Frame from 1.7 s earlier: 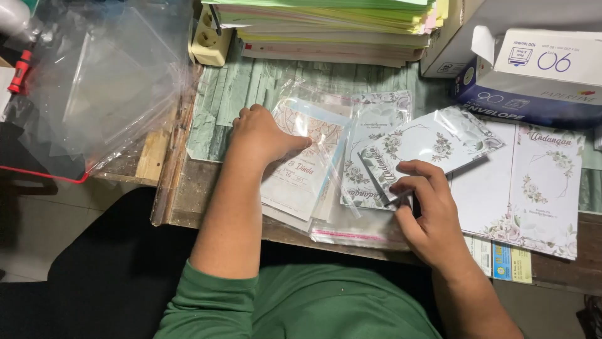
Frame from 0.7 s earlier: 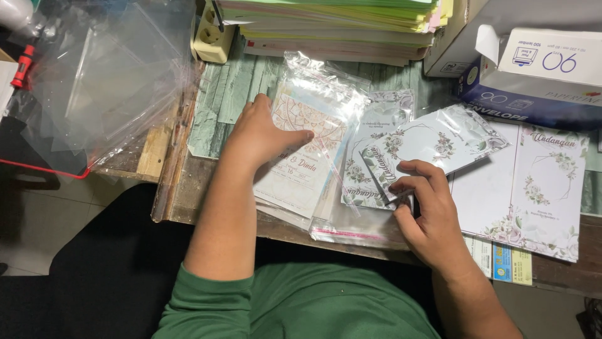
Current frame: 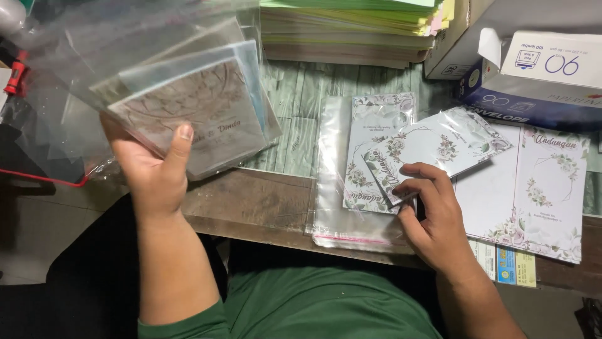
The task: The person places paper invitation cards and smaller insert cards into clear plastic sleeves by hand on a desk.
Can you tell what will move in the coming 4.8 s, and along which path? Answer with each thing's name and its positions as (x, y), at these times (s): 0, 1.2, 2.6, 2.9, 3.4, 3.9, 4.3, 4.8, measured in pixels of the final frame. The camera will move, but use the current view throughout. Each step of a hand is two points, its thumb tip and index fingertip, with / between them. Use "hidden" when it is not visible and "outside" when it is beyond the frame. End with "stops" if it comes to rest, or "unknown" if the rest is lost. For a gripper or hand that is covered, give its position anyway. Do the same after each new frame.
bunch of sleeved mandala invitation cards: (188, 105) (240, 136) (218, 97) stops
white floral folding invitation card: (432, 152) (441, 164) (406, 138) (399, 150) (394, 157) (397, 155) (398, 155) (402, 154)
clear plastic sleeve: (437, 150) (445, 161) (382, 83) (372, 120) (369, 132) (368, 130) (374, 131) (371, 123)
left hand: (186, 128)/(131, 95) (224, 129)/(188, 99) (273, 65)/(294, 45) (312, 87)/(334, 77) (336, 115)/(349, 104) (313, 92)/(338, 88) (315, 109)/(339, 93) (301, 100)/(334, 91)
right hand: (408, 205)/(399, 192) (419, 200)/(413, 201) (457, 130)/(457, 113) (439, 132)/(436, 117) (435, 140)/(432, 124) (439, 138)/(438, 123) (440, 137)/(439, 124) (443, 134)/(443, 121)

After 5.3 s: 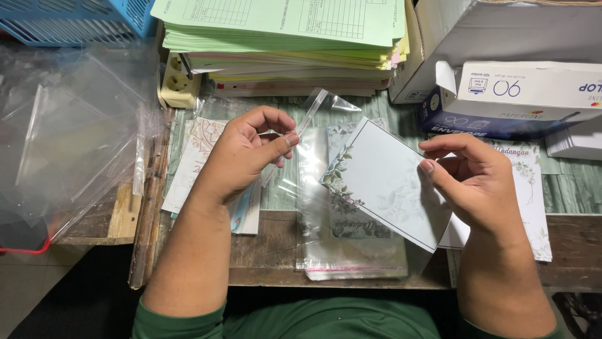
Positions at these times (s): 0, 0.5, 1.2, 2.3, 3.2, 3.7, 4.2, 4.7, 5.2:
white floral folding invitation card: (386, 184) (384, 189) (357, 186) (387, 141) (458, 106) (477, 100) (477, 104) (476, 106) (449, 112)
clear plastic sleeve: (357, 173) (359, 180) (347, 189) (347, 203) (347, 203) (357, 197) (202, 170) (52, 144) (88, 125)
left hand: (296, 140)/(293, 128) (310, 159)/(302, 150) (308, 166)/(304, 169) (344, 185)/(340, 172) (332, 194)/(329, 138) (322, 186)/(329, 178) unknown
right hand: (425, 164)/(426, 149) (419, 172)/(420, 155) (403, 179)/(399, 163) (416, 165)/(408, 164) (492, 132)/(494, 162) (510, 128)/(506, 154) (508, 135)/(507, 171) (505, 133)/(510, 174) (484, 138)/(475, 172)

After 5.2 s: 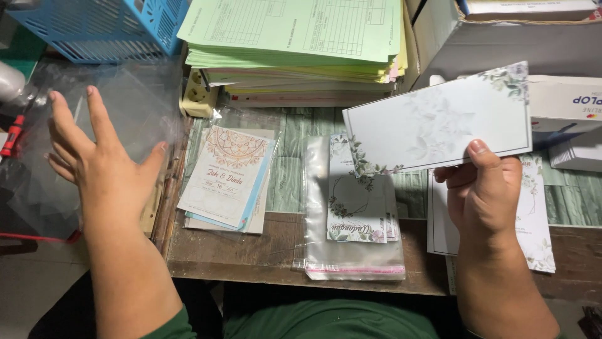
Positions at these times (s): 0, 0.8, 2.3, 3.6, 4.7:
white floral folding invitation card: (439, 121) (385, 187) (414, 153) (427, 256) (503, 187)
left hand: (167, 144)/(96, 88) (395, 251)/(358, 132) (338, 156)/(314, 122) (366, 206)/(363, 210) (386, 226)/(391, 201)
right hand: (473, 145)/(465, 177) (393, 226)/(389, 154) (508, 165)/(474, 127) (515, 284)/(509, 285) (537, 230)/(585, 200)

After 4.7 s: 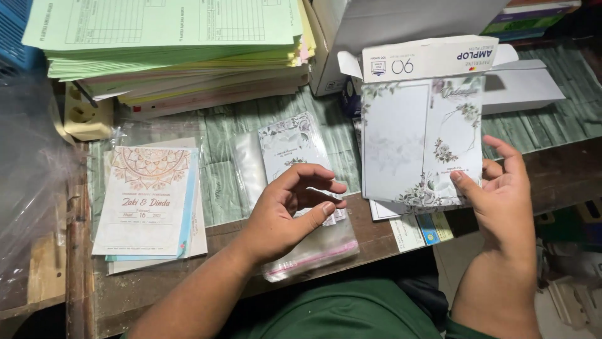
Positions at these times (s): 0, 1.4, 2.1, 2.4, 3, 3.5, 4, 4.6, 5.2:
white floral folding invitation card: (423, 143) (411, 162) (414, 163) (414, 163) (414, 163) (414, 163) (414, 163) (424, 173) (431, 193)
stack of unfolded floral invitation cards: (404, 209) (404, 209) (404, 209) (404, 209) (404, 209) (404, 209) (404, 209) (446, 173) (447, 191)
left hand: (333, 207)/(331, 181) (443, 231)/(438, 188) (436, 224)/(436, 192) (423, 213)/(434, 195) (425, 210)/(433, 195) (424, 215)/(434, 189) (444, 215)/(424, 171) (453, 216)/(430, 174) (437, 212)/(406, 166)
right hand: (456, 174)/(485, 140) (455, 176)/(448, 163) (447, 143)/(441, 124) (429, 129)/(425, 113) (424, 133)/(422, 116) (414, 137)/(414, 114) (433, 164)/(435, 139) (472, 162)/(479, 136) (468, 191)/(473, 161)

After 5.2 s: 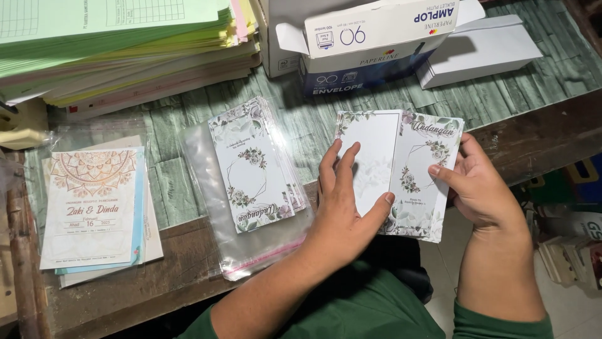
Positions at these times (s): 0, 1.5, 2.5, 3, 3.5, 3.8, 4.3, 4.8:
white floral folding invitation card: (393, 173) (450, 164) (429, 163) (429, 161) (434, 163) (439, 159) (444, 161) (431, 156)
stack of unfolded floral invitation cards: (393, 174) (451, 155) (432, 156) (432, 156) (436, 157) (441, 154) (445, 154) (434, 151)
left hand: (389, 197)/(359, 148) (365, 183)/(355, 155) (362, 167)/(361, 149) (373, 187)/(356, 157) (357, 181)/(353, 149) (353, 183)/(364, 153) (360, 188)/(369, 144) (345, 181)/(360, 159)
right hand: (434, 167)/(440, 134) (450, 173)/(510, 148) (418, 168)/(464, 146) (425, 170)/(466, 152) (417, 172)/(461, 155) (419, 170)/(464, 153) (411, 177)/(458, 157) (430, 175)/(440, 160)

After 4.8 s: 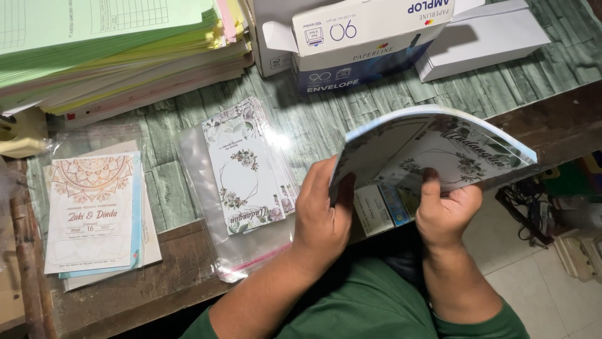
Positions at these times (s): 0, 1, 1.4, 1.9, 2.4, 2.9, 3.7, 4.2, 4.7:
white floral folding invitation card: (428, 153) (411, 168) (403, 166) (426, 178) (423, 165) (427, 163) (425, 162) (409, 151) (374, 186)
stack of unfolded floral invitation cards: (430, 148) (411, 167) (403, 165) (427, 174) (423, 159) (427, 158) (425, 157) (411, 148) (374, 186)
left hand: (337, 181)/(351, 158) (347, 173)/(334, 146) (343, 170)/(329, 145) (347, 183)/(336, 160) (359, 183)/(347, 152) (358, 183)/(343, 152) (352, 190)/(340, 156) (336, 179)/(335, 150) (328, 181)/(318, 146)
right hand: (429, 172)/(439, 156) (446, 186)/(508, 131) (442, 181)/(497, 127) (441, 181)/(507, 161) (440, 172)/(480, 155) (436, 173)/(473, 157) (437, 173)/(472, 155) (434, 166)/(452, 170) (415, 175)/(419, 137)

